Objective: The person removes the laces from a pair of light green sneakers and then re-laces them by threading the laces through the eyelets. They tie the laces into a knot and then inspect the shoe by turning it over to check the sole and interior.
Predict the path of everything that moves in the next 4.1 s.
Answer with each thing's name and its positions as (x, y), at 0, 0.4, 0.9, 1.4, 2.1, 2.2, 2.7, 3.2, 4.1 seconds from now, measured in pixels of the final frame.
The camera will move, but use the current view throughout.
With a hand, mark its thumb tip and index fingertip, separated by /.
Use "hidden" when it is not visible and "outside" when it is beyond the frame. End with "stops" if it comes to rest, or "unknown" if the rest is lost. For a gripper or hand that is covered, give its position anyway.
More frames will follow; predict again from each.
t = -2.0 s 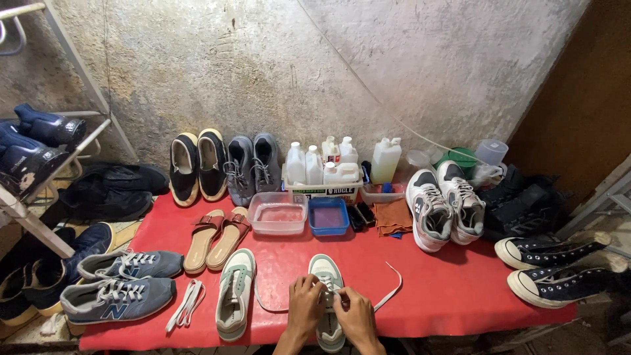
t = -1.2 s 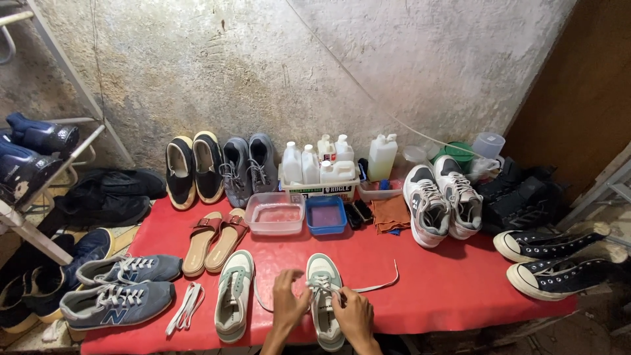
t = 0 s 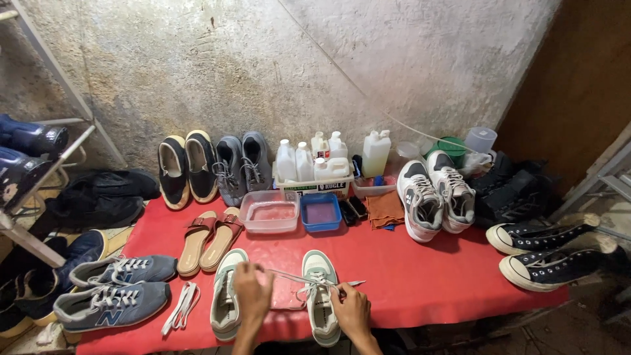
white shoelace: (301, 280) (312, 282) (326, 284) (281, 284) (282, 287) (279, 288) (272, 284) (297, 277) (274, 278)
left hand: (270, 271)/(265, 272) (311, 284)/(307, 281) (319, 286)/(318, 284) (240, 272)/(235, 270) (315, 294)/(309, 290) (315, 291)/(309, 289) (308, 283)/(306, 277) (302, 281)/(302, 283) (301, 283)/(301, 285)
right hand: (332, 289)/(336, 294) (333, 291)/(335, 296) (333, 291)/(334, 294) (333, 290)/(335, 295) (325, 293)/(328, 288) (324, 292)/(322, 281) (312, 283)/(312, 279) (325, 267)/(327, 272) (306, 282)/(306, 278)

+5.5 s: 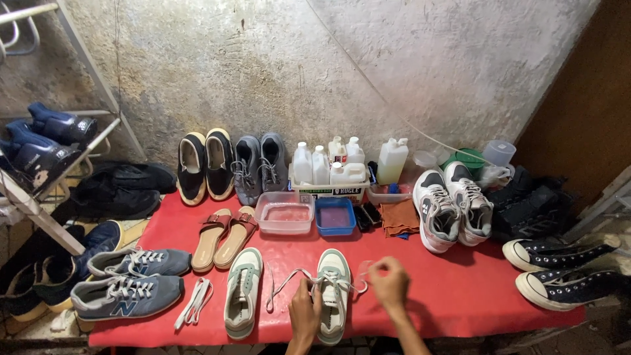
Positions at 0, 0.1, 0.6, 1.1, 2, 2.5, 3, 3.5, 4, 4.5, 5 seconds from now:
white shoelace: (337, 282) (347, 285) (335, 282) (340, 284) (342, 287) (297, 274) (289, 282) (290, 279) (282, 281) (285, 280) (295, 281)
left hand: (316, 287)/(315, 288) (316, 288)/(317, 288) (324, 286)/(320, 282) (330, 281)/(329, 281) (333, 287)/(330, 284) (279, 263)/(273, 266) (328, 285)/(329, 282) (268, 262)/(261, 262) (330, 300)/(319, 281) (318, 289)/(315, 289) (318, 289)/(316, 289)
right hand: (375, 265)/(375, 269) (397, 263)/(400, 271) (335, 288)/(339, 286) (340, 286)/(340, 286) (341, 285)/(344, 290) (341, 285)/(344, 291) (340, 286)/(345, 290) (341, 286)/(346, 292) (336, 288)/(339, 290) (321, 285)/(324, 283) (345, 270)/(351, 276)

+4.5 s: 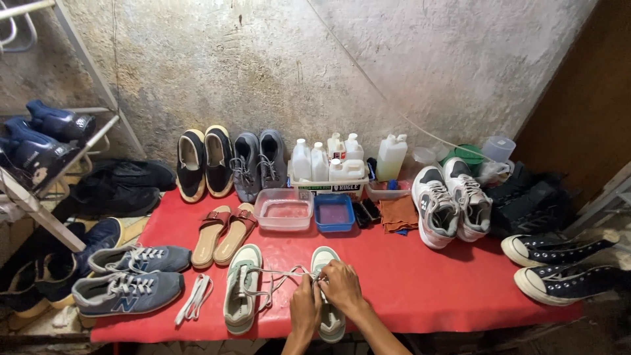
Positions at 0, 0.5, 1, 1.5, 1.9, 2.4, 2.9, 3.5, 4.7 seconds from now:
white shoelace: (284, 275) (293, 276) (279, 279) (296, 274) (303, 274) (285, 274) (341, 271) (331, 275) (335, 276)
left hand: (316, 284)/(314, 284) (316, 284)/(315, 284) (317, 285)/(313, 284) (314, 284)/(312, 286) (316, 284)/(313, 286) (316, 285)/(314, 285) (315, 284)/(314, 285) (326, 290)/(326, 274) (332, 275)/(328, 274)
right hand: (320, 280)/(322, 278) (343, 265)/(349, 271) (323, 280)/(323, 279) (346, 259)/(348, 262) (358, 257)/(363, 254) (327, 271)/(330, 275) (426, 252)/(429, 258) (329, 282)/(336, 275) (336, 277)/(341, 278)

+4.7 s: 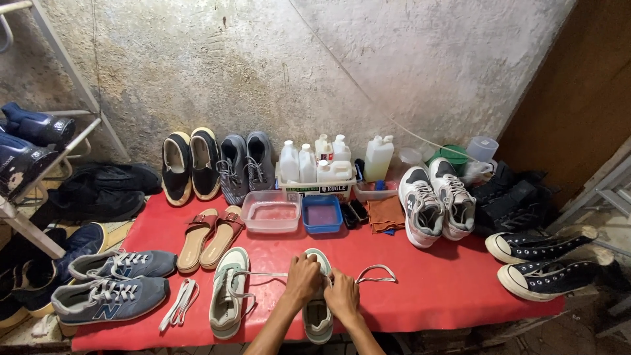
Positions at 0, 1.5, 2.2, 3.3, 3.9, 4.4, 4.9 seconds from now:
white shoelace: (323, 277) (287, 273) (297, 273) (279, 278) (267, 280) (274, 282) (267, 284)
left hand: (321, 276)/(317, 276) (276, 264)/(272, 261) (307, 276)/(302, 272) (282, 277)/(279, 268) (305, 285)/(303, 282) stops
right hand: (325, 278)/(330, 279) (328, 279)/(330, 281) (328, 278)/(331, 281) (325, 280)/(327, 284) (308, 278)/(310, 277) (332, 262)/(336, 269) (312, 272)/(313, 274)

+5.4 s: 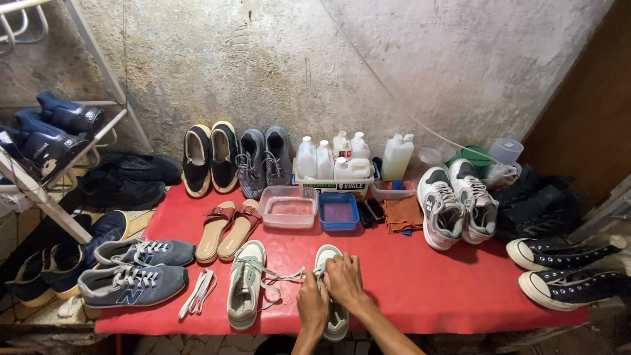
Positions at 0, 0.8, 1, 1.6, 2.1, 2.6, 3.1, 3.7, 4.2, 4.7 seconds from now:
white shoelace: (284, 277) (294, 276) (289, 277) (339, 268) (353, 277) (378, 277) (384, 264) (395, 270) (405, 267) (414, 270)
right hand: (327, 270)/(329, 269) (331, 263)/(328, 265) (324, 275)/(324, 272) (386, 252)/(387, 255) (403, 264)/(407, 256) (341, 268)/(345, 271) (437, 259)/(436, 264) (337, 269)/(338, 266) (434, 261)/(429, 262) (347, 271)/(347, 264)

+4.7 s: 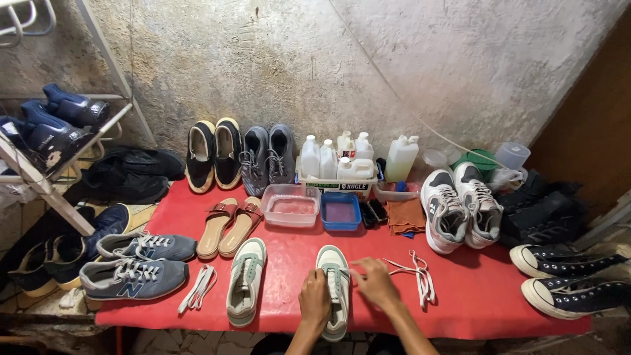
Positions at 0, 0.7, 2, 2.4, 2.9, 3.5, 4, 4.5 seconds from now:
white shoelace: (416, 273) (416, 273) (326, 264) (316, 261) (296, 267) (344, 278) (348, 295) (343, 314)
left hand: (316, 289)/(322, 277) (319, 286)/(322, 278) (224, 240)/(225, 239) (182, 242)/(186, 242) (95, 258)/(98, 262) (251, 247)/(254, 242) (359, 307)/(353, 309) (327, 323)/(317, 328)
right hand: (348, 272)/(348, 264) (358, 263)/(357, 268) (397, 280)/(396, 284) (419, 273)/(419, 279) (471, 272)/(467, 274) (426, 258)/(423, 257) (381, 297)/(381, 295) (429, 308)/(432, 306)

